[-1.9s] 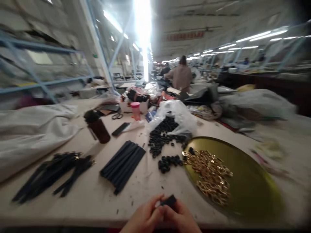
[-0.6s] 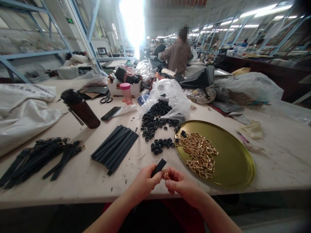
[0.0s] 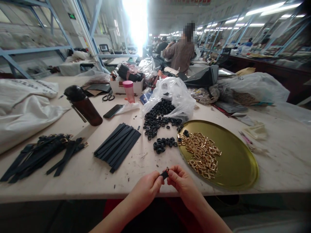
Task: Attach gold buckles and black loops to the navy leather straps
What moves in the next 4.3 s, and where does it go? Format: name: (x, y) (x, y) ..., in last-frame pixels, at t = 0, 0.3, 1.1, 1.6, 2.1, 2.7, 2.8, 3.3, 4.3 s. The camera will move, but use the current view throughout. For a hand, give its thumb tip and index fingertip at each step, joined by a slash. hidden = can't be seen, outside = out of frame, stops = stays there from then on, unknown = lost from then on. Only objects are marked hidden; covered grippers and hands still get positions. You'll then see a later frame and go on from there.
navy leather strap: (164, 175) (164, 176) (161, 178) (165, 175) (166, 176) (165, 179) (166, 179) (159, 176) (151, 174)
gold buckle: (167, 170) (171, 167) (164, 173) (161, 180) (160, 180) (160, 182) (159, 181) (159, 175) hidden
left hand: (162, 177)/(163, 187) (163, 181)/(161, 189) (163, 182)/(165, 184) (166, 180)/(162, 186) (165, 182)/(160, 188) (165, 182)/(159, 187) (164, 183)/(157, 187) (160, 180)/(160, 173) (154, 173)/(153, 179)
right hand: (169, 171)/(169, 173) (171, 169)/(171, 168) (165, 174)/(161, 172) (166, 173)/(164, 179) (164, 182)/(162, 180) (162, 184)/(162, 180) (164, 184)/(163, 183) (163, 173)/(162, 181) (168, 167)/(165, 168)

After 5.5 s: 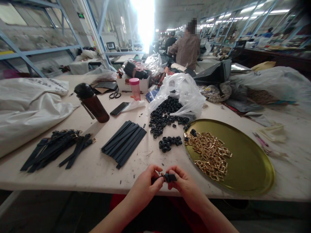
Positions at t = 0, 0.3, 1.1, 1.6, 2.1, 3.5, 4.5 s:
navy leather strap: (164, 177) (157, 179) (163, 183) (165, 191) (144, 170) (145, 166) (145, 166)
navy leather strap: hidden hidden hidden hidden hidden (158, 179) (164, 177)
gold buckle: (161, 175) (166, 175) (174, 177) (178, 186) hidden (165, 163) (165, 163)
black loop: (167, 177) (167, 181) (166, 183) (170, 190) (156, 170) (161, 164) (161, 164)
black loop: hidden hidden hidden hidden hidden (174, 157) (169, 174)
left hand: (163, 178)/(163, 173) (162, 180)/(158, 177) (164, 188)/(167, 185) (164, 193)/(165, 192) (147, 156)/(148, 152) (163, 173)/(166, 170) (166, 178)/(166, 183)
right hand: (171, 171)/(166, 175) (166, 177)/(167, 182) (165, 180)/(169, 180) (171, 190)/(168, 192) (161, 169)/(159, 166) (180, 160)/(173, 157) (170, 175)/(171, 174)

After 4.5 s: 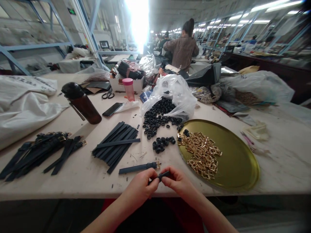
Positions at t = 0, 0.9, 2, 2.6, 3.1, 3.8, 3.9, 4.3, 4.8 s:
navy leather strap: (156, 179) (159, 172) (160, 178) (160, 179) (163, 178) (163, 177) (163, 178) (164, 182) (155, 169)
gold buckle: hidden (186, 148) (166, 169) (168, 171) (159, 178) (159, 182) (158, 181) (154, 177) (149, 173)
left hand: (158, 180)/(158, 185) (160, 175)/(160, 181) (160, 181)/(160, 190) (162, 183)/(162, 185) (162, 182)/(160, 187) (162, 182)/(160, 189) (162, 181)/(159, 189) (162, 187)/(156, 192) (156, 173)/(158, 174)
right hand: (162, 177)/(163, 175) (185, 151)/(186, 156) (167, 172)/(169, 175) (168, 172)/(169, 173) (161, 181)/(160, 179) (164, 177)/(161, 182) (164, 179)/(162, 183) (160, 183)/(163, 188) (175, 144)/(173, 144)

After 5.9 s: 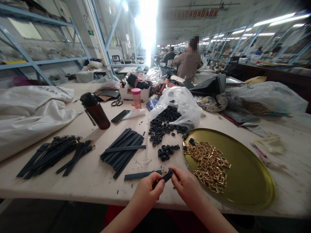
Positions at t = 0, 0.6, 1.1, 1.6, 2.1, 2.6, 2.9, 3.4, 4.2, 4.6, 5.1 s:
navy leather strap: (163, 179) (159, 178) (161, 186) (160, 190) (153, 192) (159, 193) (162, 196) (164, 198) (155, 188) (140, 178) (142, 178)
navy leather strap: (126, 148) (126, 148) (126, 148) (126, 148) (126, 148) (126, 148) (126, 148) (126, 148) (126, 148) (126, 149) (163, 188)
gold buckle: hidden hidden hidden (163, 189) (165, 191) (171, 189) (178, 194) hidden hidden hidden hidden
black loop: (171, 172) (169, 175) (167, 185) (166, 187) (166, 195) (166, 194) hidden hidden hidden hidden hidden
left hand: (163, 180)/(163, 186) (161, 180)/(162, 184) (163, 187)/(163, 195) (159, 191)/(163, 182) (161, 192)/(159, 186) (163, 196)/(162, 193) (164, 200)/(165, 197) (165, 207)/(168, 199) (156, 192)/(156, 201) (138, 152)/(140, 151) (157, 198)/(166, 196)
right hand: (173, 174)/(167, 171) (169, 179)/(168, 180) (170, 183)/(168, 181) (167, 186)/(167, 186) (166, 189)/(162, 191) (168, 187)/(174, 194) (168, 192)/(169, 194) (171, 191)/(170, 197) (160, 183)/(157, 184) (155, 164)/(154, 168) (167, 165)/(158, 172)

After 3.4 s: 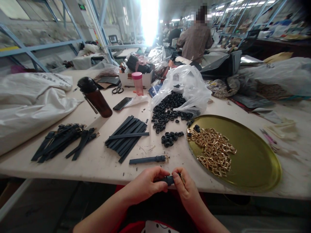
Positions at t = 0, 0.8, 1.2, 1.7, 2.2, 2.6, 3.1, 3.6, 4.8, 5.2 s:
navy leather strap: (168, 180) (159, 172) (143, 163) (145, 163) stops
navy leather strap: (130, 135) (130, 135) (128, 135) (166, 172) (157, 176) (157, 178) (162, 159) (167, 167) (168, 165) (169, 168)
black loop: hidden hidden hidden hidden hidden (177, 138) (173, 148) (168, 165) hidden hidden
left hand: (168, 188)/(171, 181) (160, 175)/(159, 182) (141, 138)/(142, 138) (161, 180)/(169, 178) (163, 157)/(166, 159) (161, 160)/(165, 159) (163, 160)/(167, 162) (167, 172)/(170, 176) (165, 169)/(165, 173) (167, 171)/(168, 175)
right hand: (174, 174)/(173, 179) (163, 167)/(160, 168) (158, 150)/(157, 154) (171, 150)/(162, 157) (168, 153)/(168, 159) (178, 141)/(175, 139) (173, 149)/(175, 153) (169, 167)/(169, 164) (193, 142)/(194, 139) (195, 143)/(196, 138)

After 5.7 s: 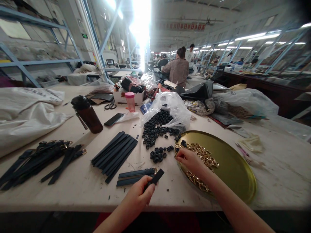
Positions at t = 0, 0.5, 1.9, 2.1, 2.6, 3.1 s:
navy leather strap: (154, 180) (148, 173) (152, 190) (152, 191) (156, 190) (157, 193)
gold buckle: (176, 157) (155, 176) (153, 187) (155, 188) (154, 190) (153, 192)
left hand: (156, 184)/(156, 187) (153, 177)/(153, 179) (153, 193)/(154, 198) (155, 193)/(155, 199) (156, 193)/(156, 200) (157, 195)/(154, 203)
right hand: (176, 158)/(178, 160) (154, 182)/(158, 189) (155, 185)/(155, 186) (157, 186)/(157, 189) (160, 183)/(160, 192) (160, 188)/(161, 197)

